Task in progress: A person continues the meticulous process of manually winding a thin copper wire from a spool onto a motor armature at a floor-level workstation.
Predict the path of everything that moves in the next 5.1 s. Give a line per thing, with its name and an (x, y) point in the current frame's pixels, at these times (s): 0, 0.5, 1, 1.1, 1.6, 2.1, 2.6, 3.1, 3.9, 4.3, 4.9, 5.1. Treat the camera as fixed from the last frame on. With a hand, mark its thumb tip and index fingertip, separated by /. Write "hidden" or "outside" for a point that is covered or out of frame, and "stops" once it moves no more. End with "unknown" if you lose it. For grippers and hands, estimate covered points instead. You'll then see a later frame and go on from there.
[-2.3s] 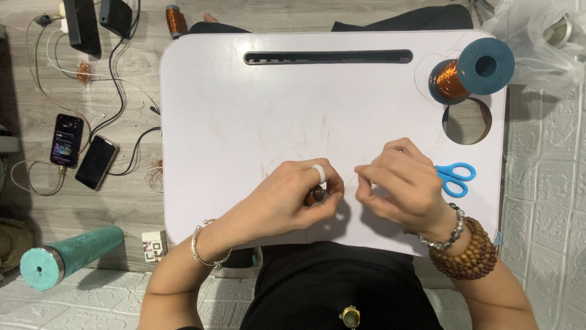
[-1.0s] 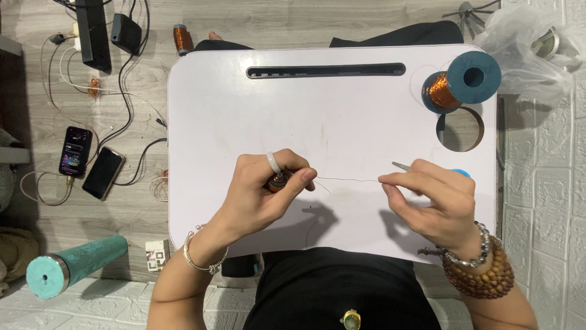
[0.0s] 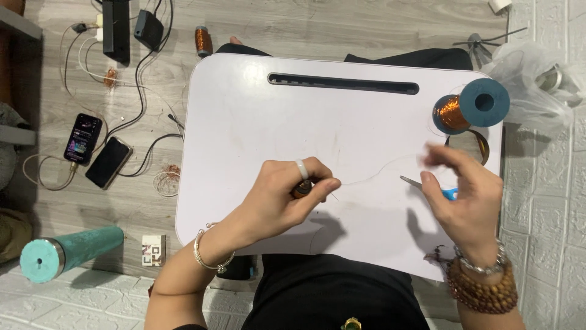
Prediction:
copper-wound motor armature: (301, 188) (311, 190) (311, 190) (311, 192) (357, 197) (358, 200) (360, 204) (362, 199) (357, 201) (353, 208) (355, 203) (363, 199)
thin copper wire strand: (376, 172) (346, 183) (354, 181) (355, 182) (372, 182) (387, 179) (403, 174) (398, 182) (402, 187) (392, 198) (394, 193) (384, 187)
left hand: (335, 185)/(328, 190) (345, 190)/(337, 187) (336, 205)/(332, 175) (339, 204)/(336, 179) (355, 201)/(354, 197) (379, 212)/(369, 202) (390, 217)/(390, 193) (377, 224)/(383, 187) (383, 226)/(374, 198) (379, 217)/(368, 204) (378, 205)/(370, 201) (377, 195)/(371, 197)
right hand: (426, 170)/(430, 146) (351, 190)/(344, 174) (374, 185)/(368, 179) (375, 184)/(369, 180) (383, 185)/(375, 180) (394, 179)/(385, 174) (420, 169)/(415, 160) (404, 183)/(408, 175) (406, 177)/(417, 169) (393, 193)/(395, 177) (400, 202)/(401, 192) (386, 192)/(389, 176)

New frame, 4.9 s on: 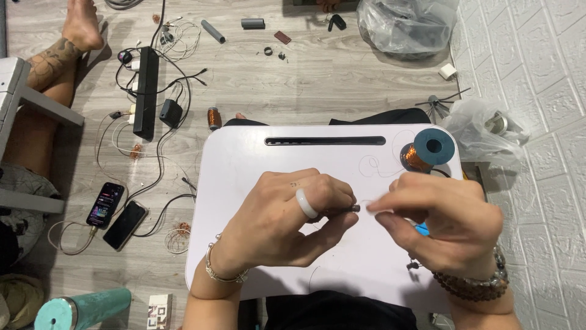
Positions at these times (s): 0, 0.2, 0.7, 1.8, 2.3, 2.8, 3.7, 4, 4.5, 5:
copper-wound motor armature: (335, 212) (342, 209) (325, 201) (308, 195) (307, 203) (313, 207) (324, 214) (323, 206) (330, 202) (332, 199)
thin copper wire strand: (365, 203) (358, 200) (352, 206) (369, 195) (357, 188) (344, 201) (347, 204) (352, 199) (360, 191) (368, 184)
left hand: (354, 212)/(346, 207) (353, 206)/(346, 205) (346, 200)/(332, 197) (338, 208)/(330, 184) (338, 214)/(327, 192) (341, 219)/(324, 204) (351, 241)/(331, 200) (335, 231)/(334, 180) (336, 215)/(351, 181) (339, 203)/(358, 178)
right hand: (374, 213)/(372, 203) (363, 206)/(362, 192) (356, 207)/(361, 203) (396, 194)/(409, 187) (373, 210)/(369, 160) (352, 200)/(349, 196) (353, 215)/(347, 196) (349, 211)/(352, 196) (362, 194)/(361, 181) (367, 189)/(372, 179)

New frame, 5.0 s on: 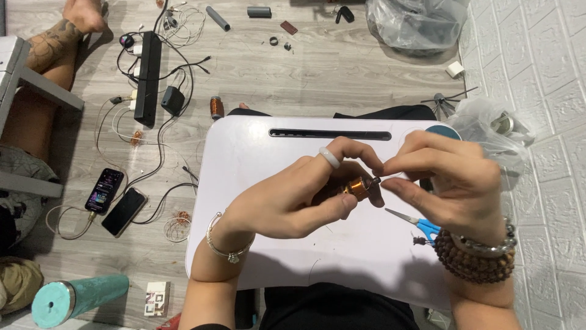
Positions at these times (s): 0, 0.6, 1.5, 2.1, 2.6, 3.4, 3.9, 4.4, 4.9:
copper-wound motor armature: (347, 191) (360, 196) (365, 197) (367, 197) (373, 198) (371, 199) (370, 206) (373, 208) (374, 210)
thin copper wire strand: (385, 177) (374, 172) (384, 173) hidden hidden (417, 202) (418, 201) (421, 209) (420, 215)
left hand: (356, 195)/(375, 171) (364, 217)/(384, 178) (385, 220)/(391, 196) (381, 215)/(384, 194) (376, 206)/(379, 193) (368, 207)/(385, 187) (365, 213)/(389, 195) (370, 216)/(396, 197) (369, 218)/(396, 195)
right hand: (382, 183)/(387, 172) (382, 162)/(384, 156) (391, 168)/(389, 160) (388, 169)/(388, 163) (391, 169)/(392, 167) (418, 210)/(434, 193) (414, 203)/(435, 195) (419, 207)/(440, 195) (416, 215)/(437, 201)

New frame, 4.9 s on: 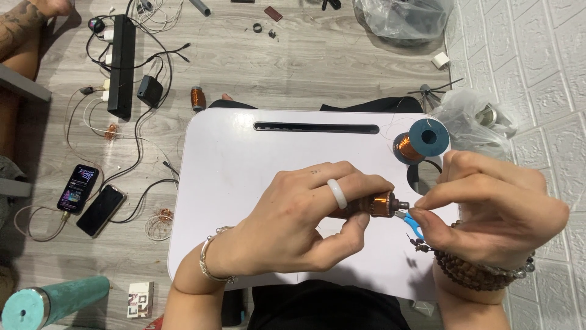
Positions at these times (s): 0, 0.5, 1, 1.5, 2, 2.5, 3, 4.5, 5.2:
copper-wound motor armature: (365, 205) (363, 206) (363, 207) (360, 206) (357, 205) (357, 213) (366, 196) (375, 179) (373, 195)
thin copper wire strand: (410, 209) (406, 211) (405, 212) (404, 209) (398, 206) (383, 202) (380, 184) (385, 187) (388, 199)
left hand: (360, 214)/(388, 190) (362, 222)/(385, 194) (359, 216)/(385, 190) (361, 221)/(382, 196) (378, 218)/(386, 198) (371, 224)/(380, 208) (374, 203)/(374, 185) (374, 188)/(374, 177) (368, 202)/(373, 194)
right hand: (406, 209)/(427, 195) (403, 208)/(424, 196) (404, 208)/(425, 196) (403, 207)/(422, 195) (399, 206)/(410, 194) (386, 201)/(395, 194) (381, 180)/(389, 173) (392, 189)/(399, 179) (391, 197)/(395, 194)

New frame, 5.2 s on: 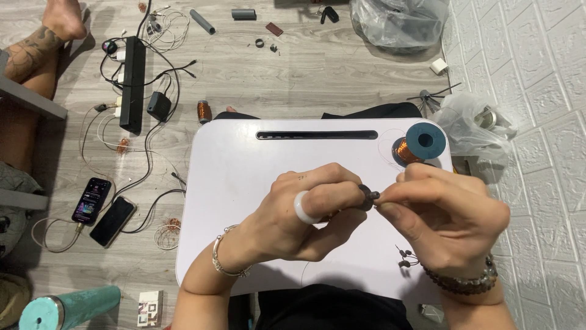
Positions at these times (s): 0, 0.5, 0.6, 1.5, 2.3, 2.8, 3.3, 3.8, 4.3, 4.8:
copper-wound motor armature: (361, 199) (346, 210) (343, 210) (331, 214) (354, 195) (364, 198) (371, 196) (369, 199) (364, 205) (360, 218)
thin copper wire strand: (375, 203) (369, 203) (370, 204) (356, 202) (366, 192) (373, 205) (371, 208) (368, 209) (366, 215) (362, 216)
left hand: (358, 206)/(359, 199) (353, 218)/(356, 200) (353, 219)/(356, 201) (348, 227)/(346, 198) (358, 198)/(354, 180) (358, 185)/(355, 192) (356, 201)/(363, 198) (348, 212)/(365, 204) (338, 224)/(366, 213) (329, 229)/(359, 225)
right hand: (378, 201)/(382, 197) (372, 201)/(374, 200) (370, 204)/(375, 200) (357, 202)/(364, 202) (371, 189)/(374, 188) (378, 201)/(387, 193) (373, 204)/(382, 194) (370, 207)/(377, 200) (371, 213)/(374, 206) (365, 215)/(371, 208)

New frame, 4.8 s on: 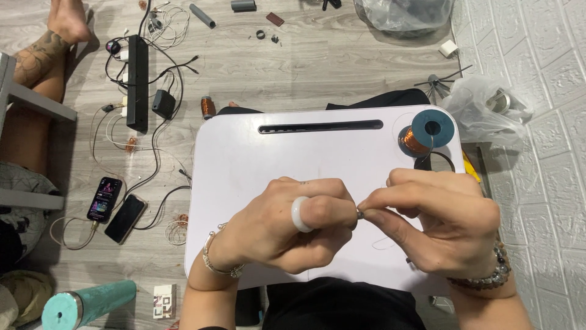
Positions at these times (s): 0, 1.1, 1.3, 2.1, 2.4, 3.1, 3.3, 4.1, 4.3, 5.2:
copper-wound motor armature: (356, 214) (326, 207) (327, 217) (346, 189) (356, 193) (368, 193) (369, 194) (360, 209) (347, 216) (341, 212)
thin copper wire strand: (359, 211) (352, 200) (349, 206) (359, 192) (368, 199) (371, 203) (372, 204) (363, 206) (360, 204) (359, 201)
left hand: (326, 225)/(355, 221) (346, 213)/(340, 193) (345, 229)/(340, 199) (349, 196)/(343, 173) (360, 194)/(349, 184) (357, 199)/(358, 199) (358, 201)/(362, 201) (346, 219)/(356, 216) (346, 220)/(351, 215) (357, 235)/(348, 214)
right hand: (361, 210)/(368, 202) (355, 200)/(362, 202) (350, 211)/(357, 206) (363, 194)/(367, 184) (370, 196)/(377, 188) (375, 198)/(384, 197) (372, 201)/(378, 198) (365, 208)/(371, 208) (362, 204)/(368, 206) (361, 202)/(368, 206)

